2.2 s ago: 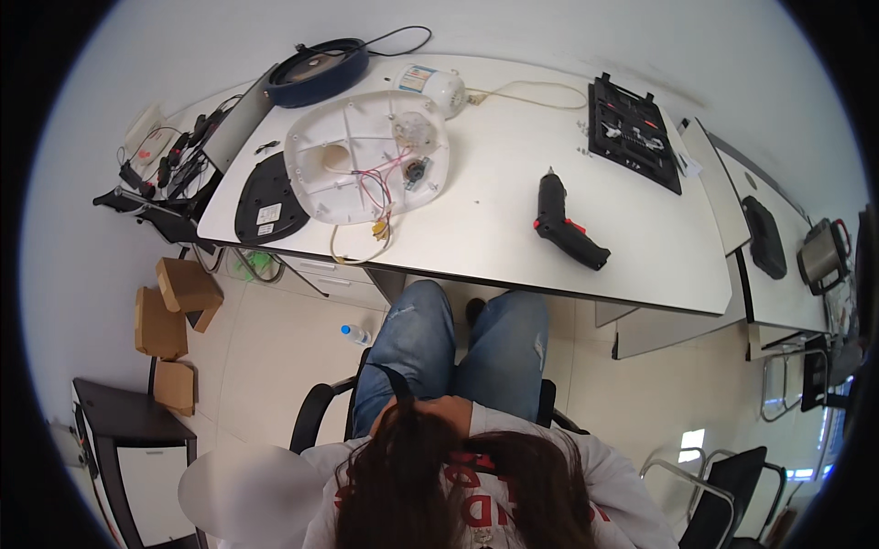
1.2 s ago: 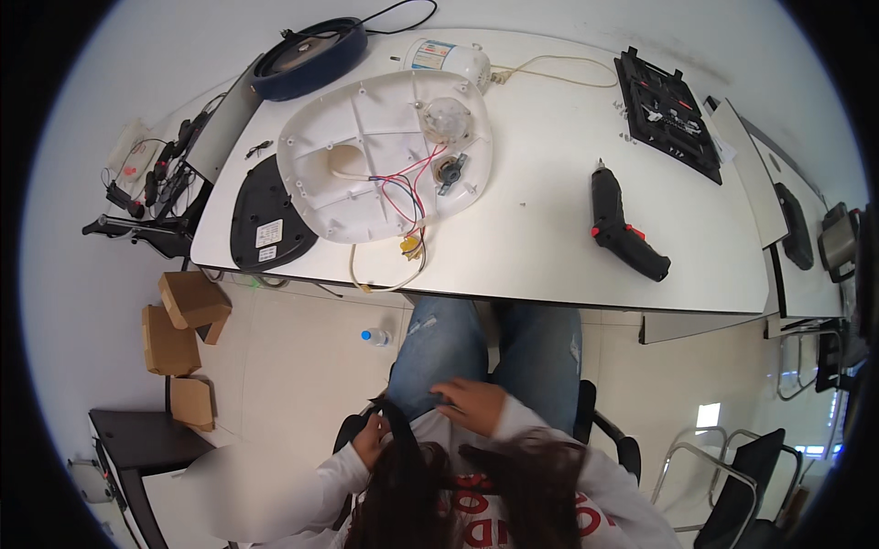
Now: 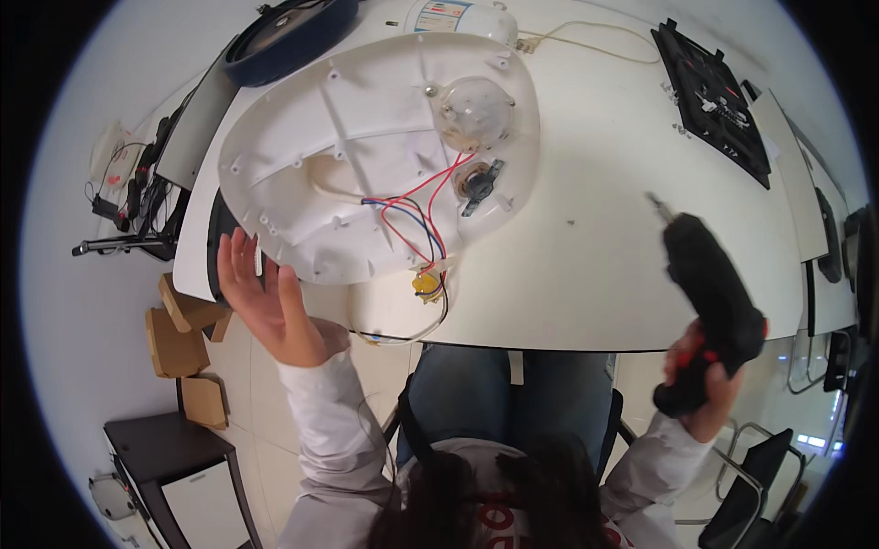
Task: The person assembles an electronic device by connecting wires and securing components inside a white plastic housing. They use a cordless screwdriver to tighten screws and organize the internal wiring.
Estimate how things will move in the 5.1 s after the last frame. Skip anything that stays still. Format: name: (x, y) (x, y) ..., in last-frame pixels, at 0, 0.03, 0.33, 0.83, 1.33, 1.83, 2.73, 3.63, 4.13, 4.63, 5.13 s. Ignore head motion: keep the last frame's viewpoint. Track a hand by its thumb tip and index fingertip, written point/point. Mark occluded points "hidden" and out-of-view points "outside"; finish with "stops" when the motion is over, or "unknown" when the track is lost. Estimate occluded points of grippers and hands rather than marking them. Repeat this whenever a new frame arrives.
black and red cordless screwdriver: (720, 299) (704, 302) (639, 286) (592, 293) (612, 282) (600, 296) (700, 290) (681, 267) stops
left hand: (281, 271)/(223, 242) (282, 259)/(227, 234) (290, 246)/(240, 225) (291, 253)/(273, 225) (292, 250)/(275, 222) (294, 249)/(279, 223) (287, 251)/(271, 227) (284, 282)/(230, 252) (465, 223)/(450, 116) (454, 210)/(431, 112) (467, 210)/(429, 112)
right hand: (717, 366)/(702, 307) (704, 369)/(689, 308) (622, 357)/(627, 282) (574, 353)/(587, 309) (594, 346)/(599, 301) (584, 350)/(595, 316) (680, 331)/(705, 308) (525, 182)/(521, 153) (502, 172)/(506, 158) stops

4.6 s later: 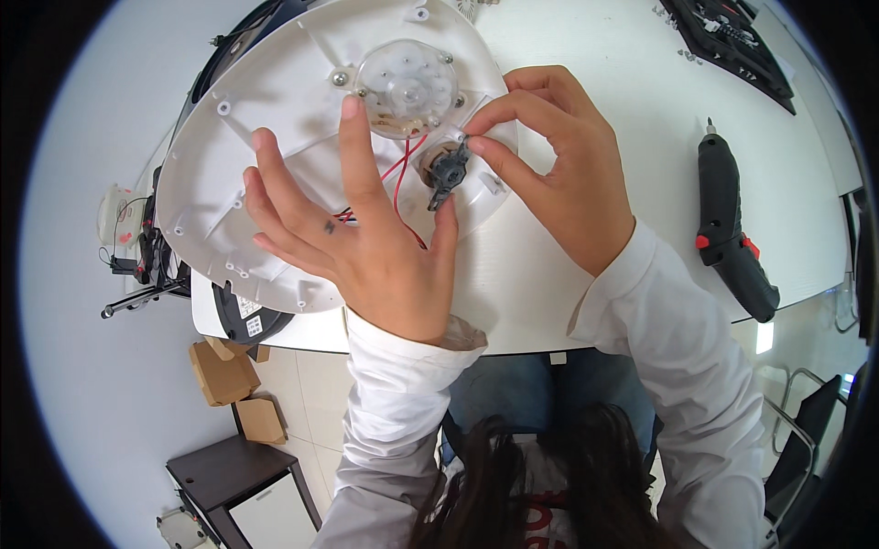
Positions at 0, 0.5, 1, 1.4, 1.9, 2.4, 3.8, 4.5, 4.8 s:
left hand: (437, 202)/(355, 103) (452, 198)/(356, 104) (454, 187)/(363, 104) (437, 192)/(451, 167) (426, 213)/(459, 165) (426, 211)/(461, 160) (432, 219)/(457, 158) (436, 224)/(463, 160) (440, 225)/(467, 161)
right hand: (482, 145)/(482, 131) (475, 143)/(477, 129) (476, 142)/(476, 126) (476, 138)/(472, 124) (474, 136)/(472, 124) (516, 183)/(504, 171) (494, 154)/(499, 141) (482, 142)/(485, 129) (488, 140)/(486, 126)

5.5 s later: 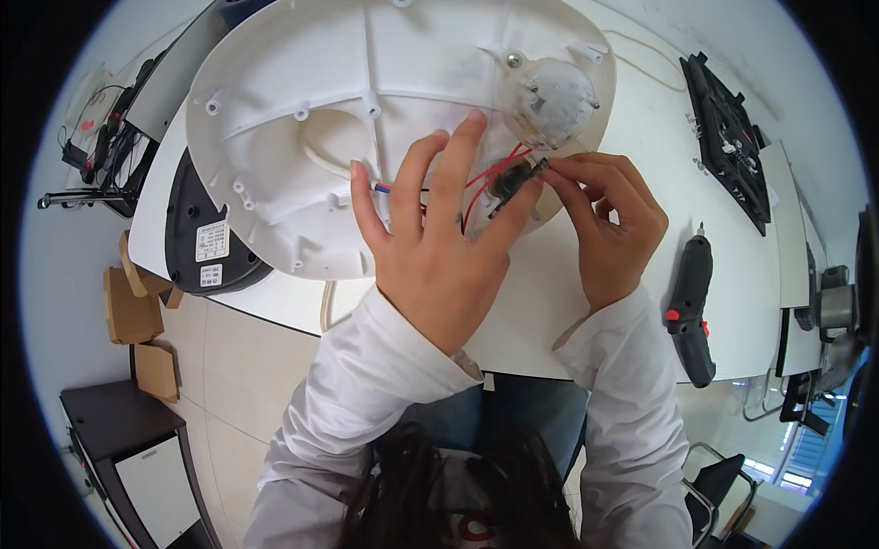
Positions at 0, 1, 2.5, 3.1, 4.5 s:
small dark rotary switch: (514, 181) (515, 182) (510, 173) (514, 168) (508, 161)
left hand: (469, 225)/(529, 182) (474, 228)/(527, 186) (495, 201)/(512, 156) (499, 189)/(515, 156) (489, 194)/(513, 162)
right hand: (552, 178)/(557, 163) (549, 180)/(558, 168) (538, 161)/(542, 156) (541, 157)/(540, 150) (675, 359)/(709, 303)

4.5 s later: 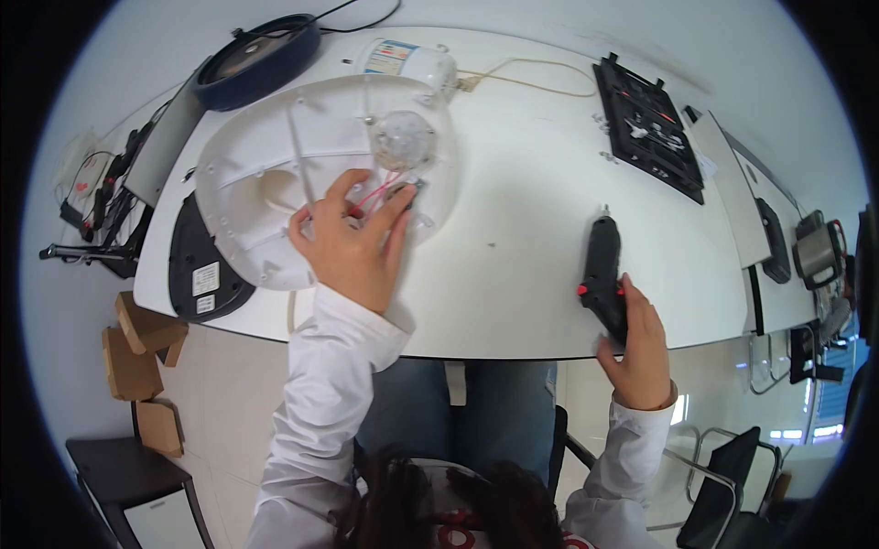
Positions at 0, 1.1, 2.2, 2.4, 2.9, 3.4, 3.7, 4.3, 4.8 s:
black and red cordless screwdriver: (600, 280) (511, 256) stops
right hand: (616, 335)/(631, 274) (495, 303)/(511, 265) stops

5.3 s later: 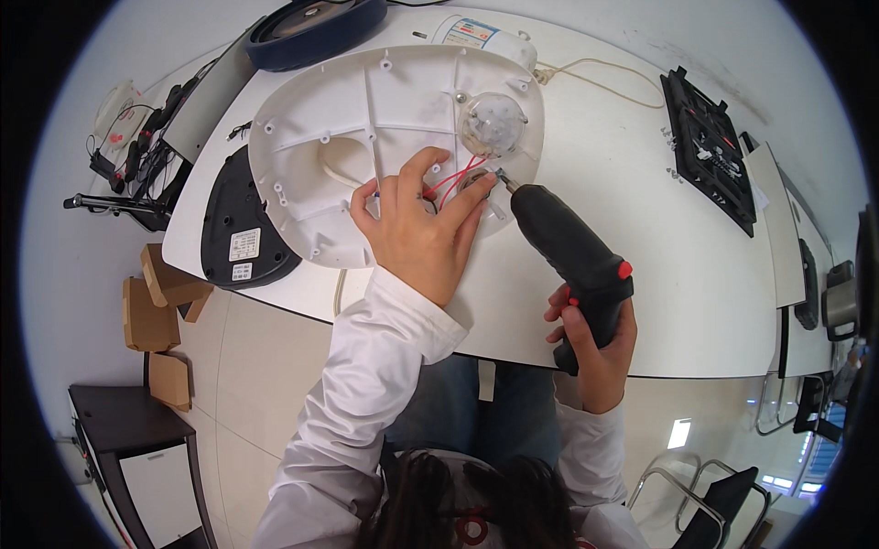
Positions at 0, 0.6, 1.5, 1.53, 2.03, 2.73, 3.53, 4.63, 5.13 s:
right hand: (563, 307)/(578, 271) (555, 308)/(576, 271) (552, 305)/(577, 267) (552, 305)/(578, 267) (548, 297)/(578, 264) (536, 302)/(590, 277) (535, 299)/(593, 258) (554, 290)/(592, 245) (541, 293)/(590, 235)

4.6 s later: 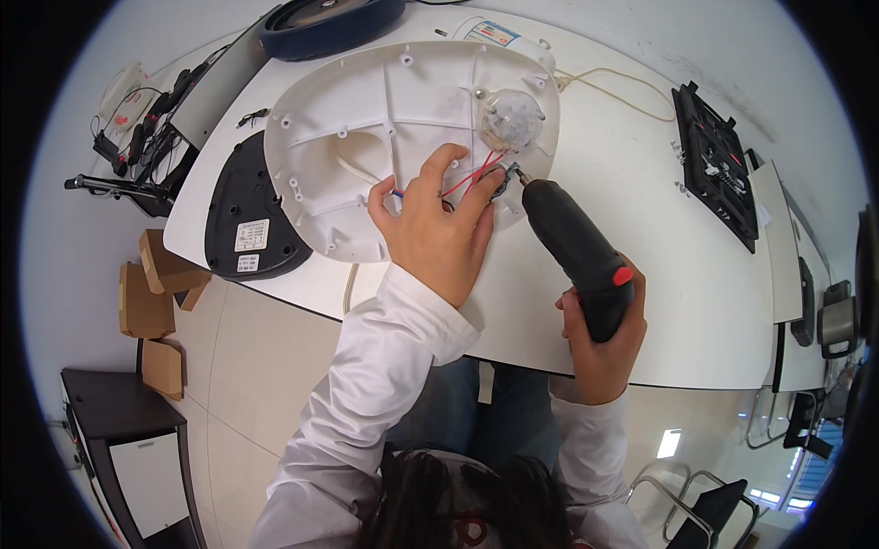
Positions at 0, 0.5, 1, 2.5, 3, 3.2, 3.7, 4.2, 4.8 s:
black and red cordless screwdriver: (588, 257) (584, 257) (588, 256) (589, 253) (590, 254) (589, 253) (593, 252) (612, 262) (651, 272)
right hand: (564, 296)/(604, 254) (551, 299)/(603, 244) (555, 297)/(604, 245) (559, 294)/(603, 244) (559, 296)/(601, 248) (559, 296)/(596, 251) (565, 290)/(591, 261) (588, 302)/(613, 270) (635, 310)/(672, 265)

